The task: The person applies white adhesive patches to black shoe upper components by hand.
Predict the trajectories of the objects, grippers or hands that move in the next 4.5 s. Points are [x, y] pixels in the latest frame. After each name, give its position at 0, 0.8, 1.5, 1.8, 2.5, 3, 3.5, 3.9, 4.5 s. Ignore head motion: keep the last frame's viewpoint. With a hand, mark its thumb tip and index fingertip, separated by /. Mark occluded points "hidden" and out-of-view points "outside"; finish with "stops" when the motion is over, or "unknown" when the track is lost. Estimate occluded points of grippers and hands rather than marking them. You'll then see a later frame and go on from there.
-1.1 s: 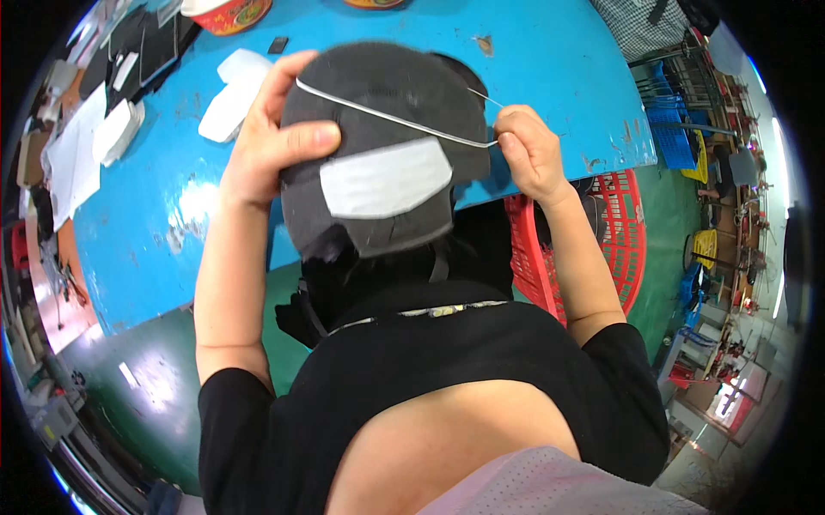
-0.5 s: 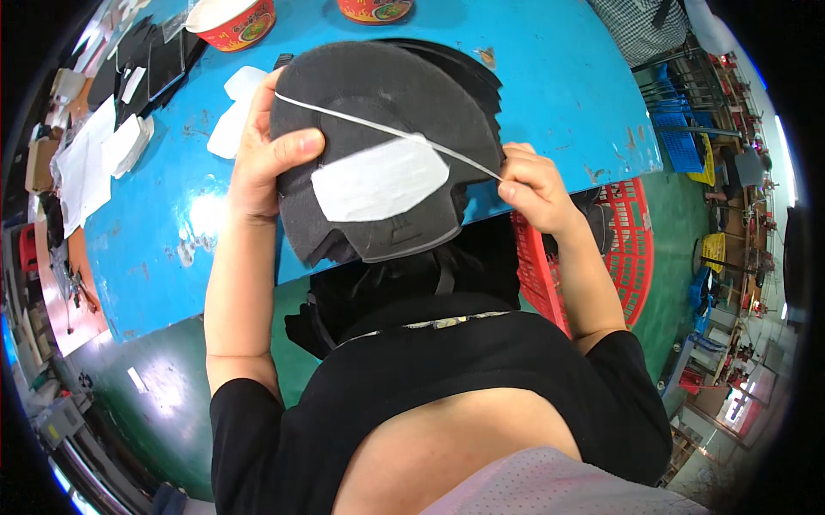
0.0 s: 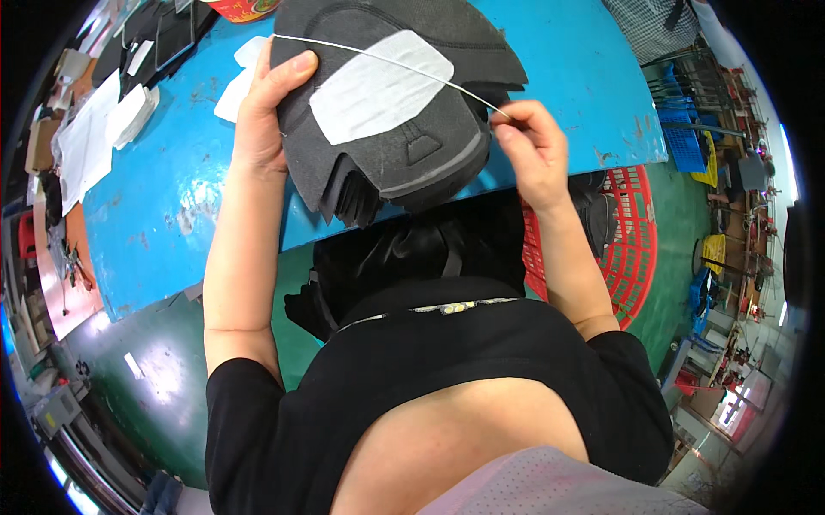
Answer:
stack of black shoe uppers: [391, 103] [382, 89] [395, 83] [403, 69] [388, 86] [400, 106] [406, 99] [406, 89] [504, 121]
white elastic band: [397, 64] [384, 63] [376, 42] [372, 20] [377, 52] [385, 65] [386, 74] [387, 64] [502, 92]
left hand: [307, 54]/[318, 26] [324, 67]/[304, 47] [289, 76]/[284, 75] [280, 72]/[278, 76] [316, 70]/[304, 31] [334, 79]/[335, 40] [327, 81]/[326, 32] [334, 72]/[327, 25] [389, 91]/[370, 36]
right hand: [494, 132]/[493, 119] [436, 105]/[422, 77] [464, 59]/[417, 71] [478, 46]/[428, 52] [483, 76]/[456, 56] [474, 95]/[477, 80] [483, 79]/[504, 55] [522, 59]/[465, 57] [548, 184]/[523, 122]

